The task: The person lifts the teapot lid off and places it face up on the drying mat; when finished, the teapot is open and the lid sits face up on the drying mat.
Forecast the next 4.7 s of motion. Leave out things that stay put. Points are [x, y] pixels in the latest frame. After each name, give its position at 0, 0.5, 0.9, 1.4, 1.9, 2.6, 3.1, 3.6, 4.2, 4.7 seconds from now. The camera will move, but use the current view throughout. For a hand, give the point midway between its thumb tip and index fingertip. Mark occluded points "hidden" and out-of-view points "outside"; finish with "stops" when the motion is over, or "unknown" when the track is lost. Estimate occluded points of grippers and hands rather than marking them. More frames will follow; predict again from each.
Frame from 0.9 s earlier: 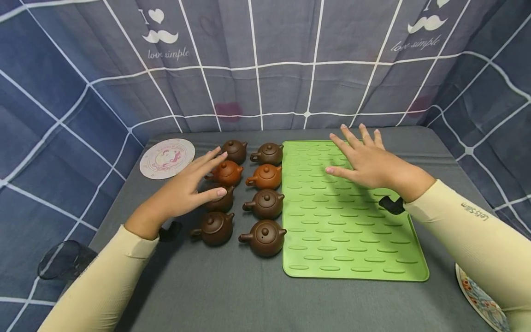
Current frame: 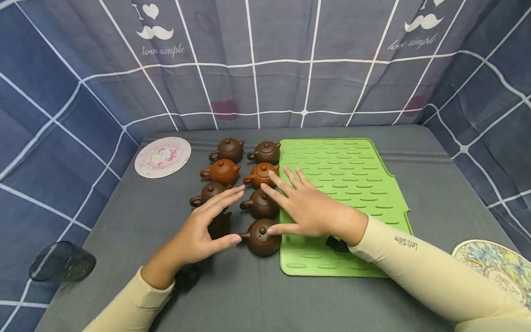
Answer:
brown teapot lid: [262, 231] [262, 231] [262, 231] [262, 231] [262, 232] [262, 233] [261, 233] [263, 230] [281, 214] [326, 197]
left hand: [240, 217] [249, 233] [247, 237] stops
right hand: [263, 209] [251, 233] [254, 236] [257, 231] [259, 233] [259, 235] [258, 234] [260, 229] [282, 212] [330, 193]

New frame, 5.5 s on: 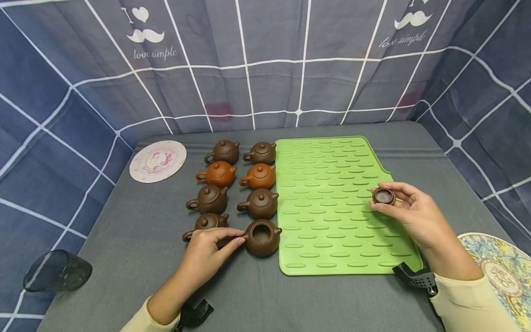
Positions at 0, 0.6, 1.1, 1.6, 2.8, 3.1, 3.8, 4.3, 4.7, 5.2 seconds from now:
brown teapot lid: [383, 196] [380, 221] [380, 232] [380, 233] stops
left hand: [242, 239] [243, 239] [243, 239] [243, 239] [242, 232] [239, 208] stops
right hand: [376, 197] [377, 225] [376, 238] [376, 237] [354, 207] [316, 202] [261, 196] [255, 198] stops

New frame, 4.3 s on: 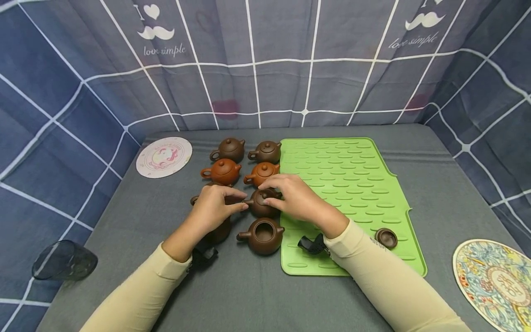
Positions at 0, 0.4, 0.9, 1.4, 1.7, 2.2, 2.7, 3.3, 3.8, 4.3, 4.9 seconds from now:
brown teapot lid: [265, 196] [265, 197] [265, 196] [265, 195] [264, 195] [265, 193] [295, 190] [342, 184] [368, 190] [371, 201] [372, 205]
right hand: [258, 196] [258, 197] [259, 196] [258, 198] [255, 197] [260, 191] [291, 186] [338, 186] [360, 191] [365, 203] [366, 207]

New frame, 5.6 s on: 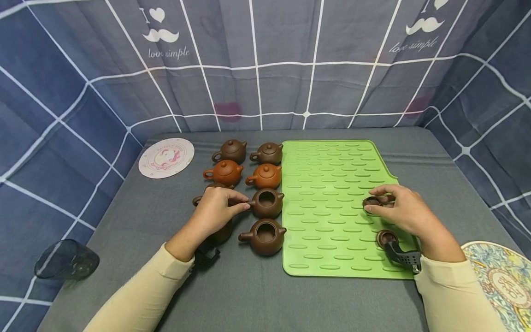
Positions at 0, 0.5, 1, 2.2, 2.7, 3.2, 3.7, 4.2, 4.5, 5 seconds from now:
left hand: [247, 205] [247, 204] [246, 201] [252, 171] [249, 178] stops
right hand: [368, 201] [362, 190] [335, 184] [261, 162] [263, 163] [264, 165] [261, 169] [259, 167] [258, 166] [266, 159]

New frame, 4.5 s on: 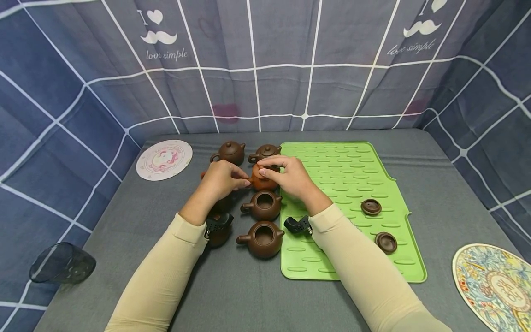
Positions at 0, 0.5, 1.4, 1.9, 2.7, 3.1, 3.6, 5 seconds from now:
orange teapot lid: [264, 172] [266, 168] [298, 166] [342, 167] [362, 179] stops
right hand: [256, 168] [264, 161] [298, 163] [336, 166] [359, 179] [360, 179] [360, 175] [347, 152]

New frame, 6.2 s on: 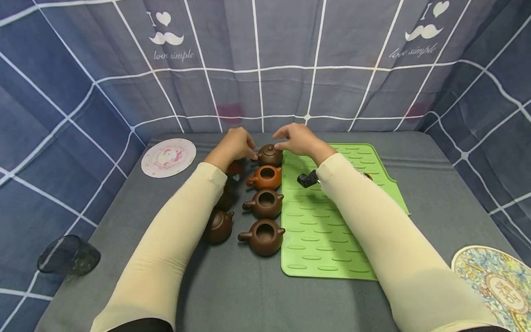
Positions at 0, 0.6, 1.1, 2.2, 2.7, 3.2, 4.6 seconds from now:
brown teapot lid: [270, 150] [269, 150] [268, 146] [346, 141] [357, 155] [358, 158] hidden
right hand: [272, 142] [265, 147] [265, 141] [337, 141] [351, 157] [351, 161] [314, 135]

